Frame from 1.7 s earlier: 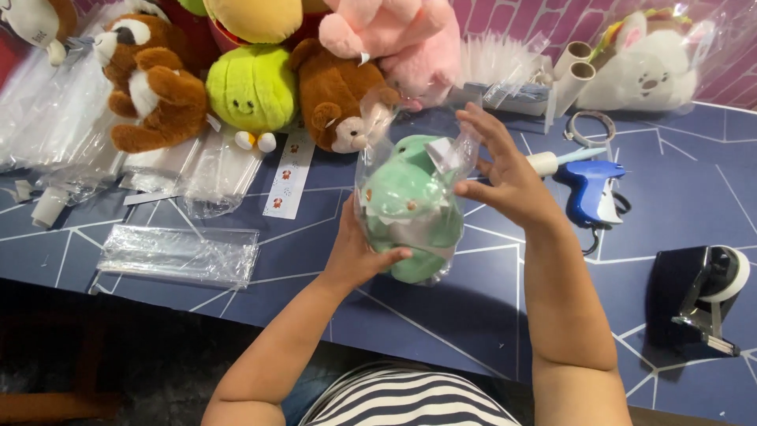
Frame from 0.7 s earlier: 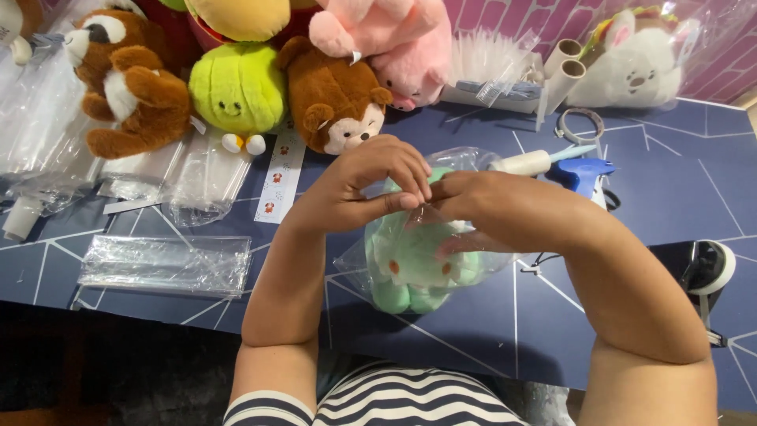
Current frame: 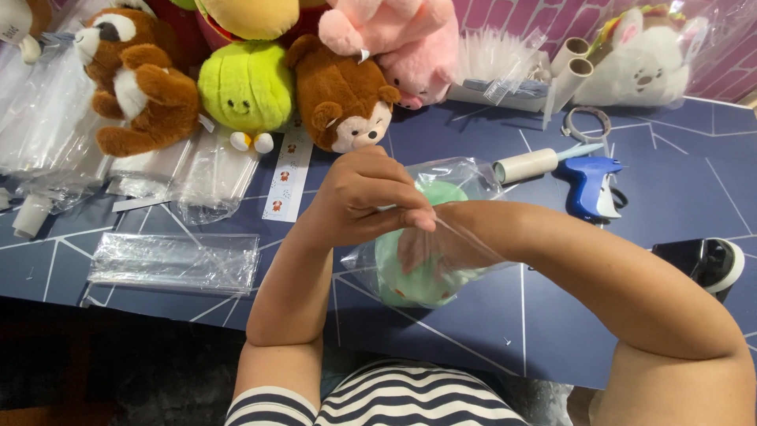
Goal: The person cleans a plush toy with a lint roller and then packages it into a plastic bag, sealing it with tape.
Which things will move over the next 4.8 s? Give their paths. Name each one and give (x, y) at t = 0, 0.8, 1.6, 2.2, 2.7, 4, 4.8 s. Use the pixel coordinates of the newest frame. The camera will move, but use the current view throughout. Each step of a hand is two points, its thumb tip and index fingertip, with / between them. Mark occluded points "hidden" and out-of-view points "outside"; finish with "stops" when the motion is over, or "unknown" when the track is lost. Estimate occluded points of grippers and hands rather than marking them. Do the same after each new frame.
green dinosaur plush toy: (420, 251) (430, 240) (438, 242) (440, 221) (438, 220) (440, 232) (440, 229)
clear plastic bag: (426, 233) (437, 228) (438, 228) (440, 208) (441, 205) (442, 228) (444, 224)
left hand: (438, 226)/(436, 220) (405, 238)/(398, 186) (359, 186)/(355, 182) (358, 159)/(373, 149) (358, 154)/(370, 161) (423, 213)/(419, 203) (416, 209)/(409, 200)
right hand: (427, 267)/(422, 261) (515, 258)/(493, 201) (529, 253)/(537, 228) (525, 176)/(544, 171) (526, 176)/(539, 168) (484, 246)/(494, 214) (504, 191)/(509, 215)

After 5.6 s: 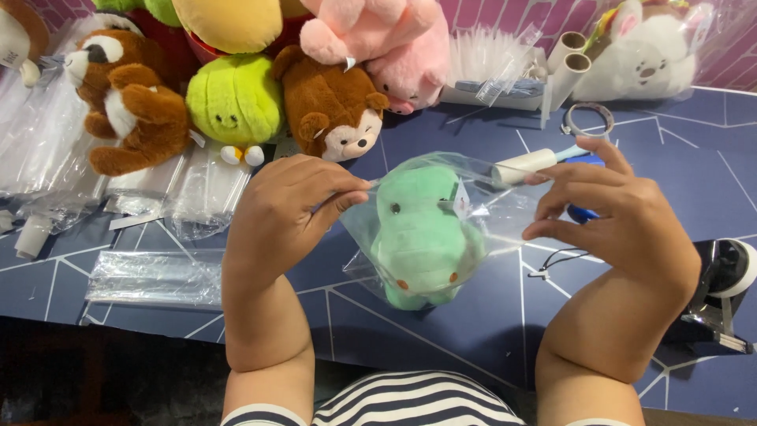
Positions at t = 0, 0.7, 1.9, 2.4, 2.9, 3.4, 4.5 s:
green dinosaur plush toy: (423, 234) (430, 219) (398, 191) (392, 192) (410, 220) (418, 217) (431, 226)
clear plastic bag: (428, 225) (424, 205) (383, 163) (379, 164) (417, 195) (417, 192) (431, 205)
left hand: (368, 198)/(367, 186) (357, 152)/(347, 162) (386, 207)/(374, 172) (374, 203)/(369, 173) (363, 190)/(363, 163) (351, 190)/(359, 166) (358, 170)/(326, 120)
right hand: (525, 233)/(549, 228) (509, 154)/(534, 151) (457, 251)/(466, 190) (463, 225)/(454, 225) (462, 233)/(455, 246) (494, 218)/(484, 198) (515, 196)/(544, 219)

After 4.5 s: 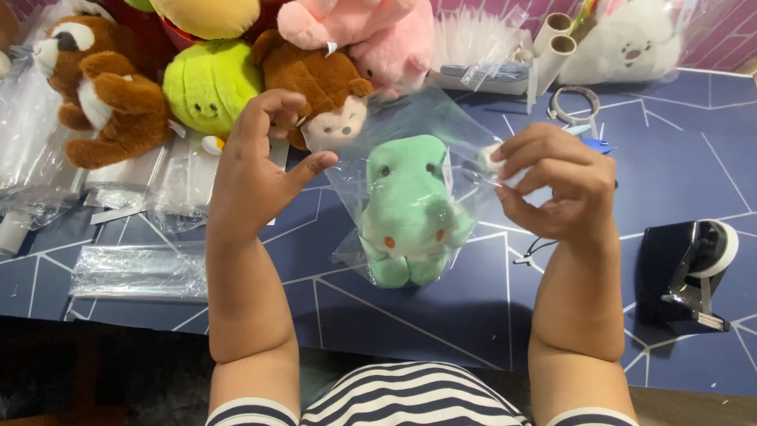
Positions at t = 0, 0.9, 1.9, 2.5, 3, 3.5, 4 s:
green dinosaur plush toy: (409, 211) (444, 214) (464, 196) (461, 209) (453, 208) (461, 206) (435, 214)
clear plastic bag: (409, 189) (462, 201) (486, 186) (469, 197) (452, 202) (465, 194) (445, 205)
left hand: (334, 156)/(300, 105) (403, 276)/(399, 263) (385, 220)/(383, 201) (382, 241)/(378, 214) (382, 256)/(392, 234) (356, 267)/(372, 256) (387, 312)/(394, 247)
right hand: (492, 179)/(521, 201) (506, 206)/(478, 234) (476, 219)/(418, 184) (403, 215)/(398, 197) (412, 249)/(394, 230) (432, 216)/(429, 189) (409, 259)/(408, 179)

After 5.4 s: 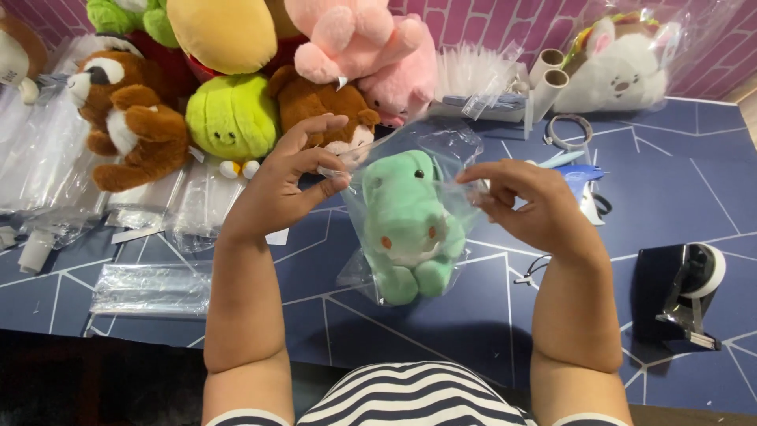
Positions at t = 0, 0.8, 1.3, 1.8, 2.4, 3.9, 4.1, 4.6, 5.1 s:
green dinosaur plush toy: (409, 227) (383, 218) (392, 219) (403, 223) (398, 224) (400, 223) (402, 225) (407, 230) (413, 233)
clear plastic bag: (410, 209) (386, 201) (394, 209) (405, 213) (402, 208) (400, 216) (402, 221) (408, 226) (414, 229)
left hand: (348, 184)/(351, 175) (333, 207)/(318, 207) (333, 190)/(306, 195) (343, 197)/(314, 196) (315, 184)/(307, 192) (332, 184)/(310, 183) (332, 193)/(302, 181) (324, 210)/(341, 204) (319, 204)/(335, 197)
right hand: (477, 194)/(463, 175) (480, 213)/(485, 196) (479, 219)/(498, 185) (478, 197)/(497, 186) (495, 233)/(506, 203) (469, 180)/(486, 175) (477, 185)/(488, 179) (487, 196)/(485, 189) (524, 184)/(479, 178)

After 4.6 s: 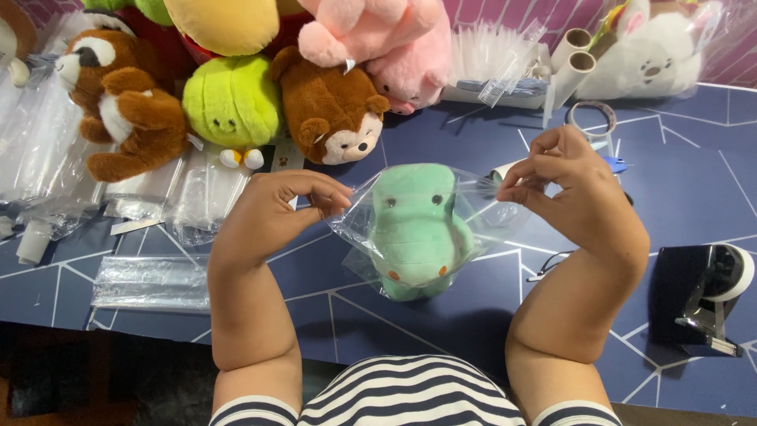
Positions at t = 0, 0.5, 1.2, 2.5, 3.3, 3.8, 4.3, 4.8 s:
left hand: (329, 209)/(348, 203) (324, 202)/(342, 194) (377, 221)/(358, 214) (382, 189)/(373, 205) (391, 217)/(379, 197) (389, 213)/(377, 204) (384, 201)/(378, 208) (380, 194)/(374, 191)
right hand: (505, 194)/(503, 187) (546, 182)/(496, 174) (484, 177)/(496, 184) (507, 179)/(501, 193) (503, 174)/(486, 181) (479, 212)/(478, 192) (480, 196)/(483, 197) (477, 184)/(482, 184)

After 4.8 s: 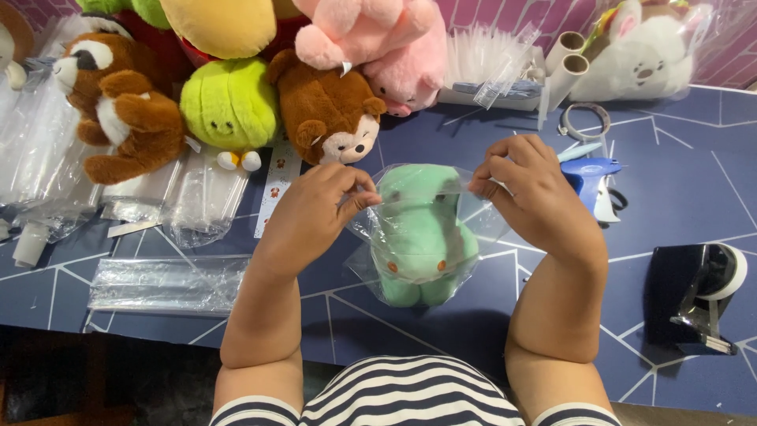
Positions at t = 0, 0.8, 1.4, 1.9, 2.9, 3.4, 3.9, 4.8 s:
green dinosaur plush toy: (420, 235) (430, 230) (419, 216) (416, 205) (386, 207) (375, 220) (377, 223) (407, 213)
clear plastic bag: (422, 231) (430, 224) (419, 209) (416, 198) (389, 192) (380, 207) (380, 210) (406, 194)
left hand: (378, 194)/(372, 191) (355, 178)/(355, 164) (340, 160)/(348, 155) (342, 163)/(341, 159) (285, 113)/(302, 122) (302, 111)/(320, 129) (310, 114)/(323, 125) (339, 221)/(327, 190)
right hand: (474, 184)/(479, 184) (484, 173)/(504, 177) (494, 155)/(492, 140) (492, 157)/(506, 129) (484, 186)/(480, 188) (482, 219)/(470, 226) (478, 236)/(484, 229) (460, 214)/(435, 195)

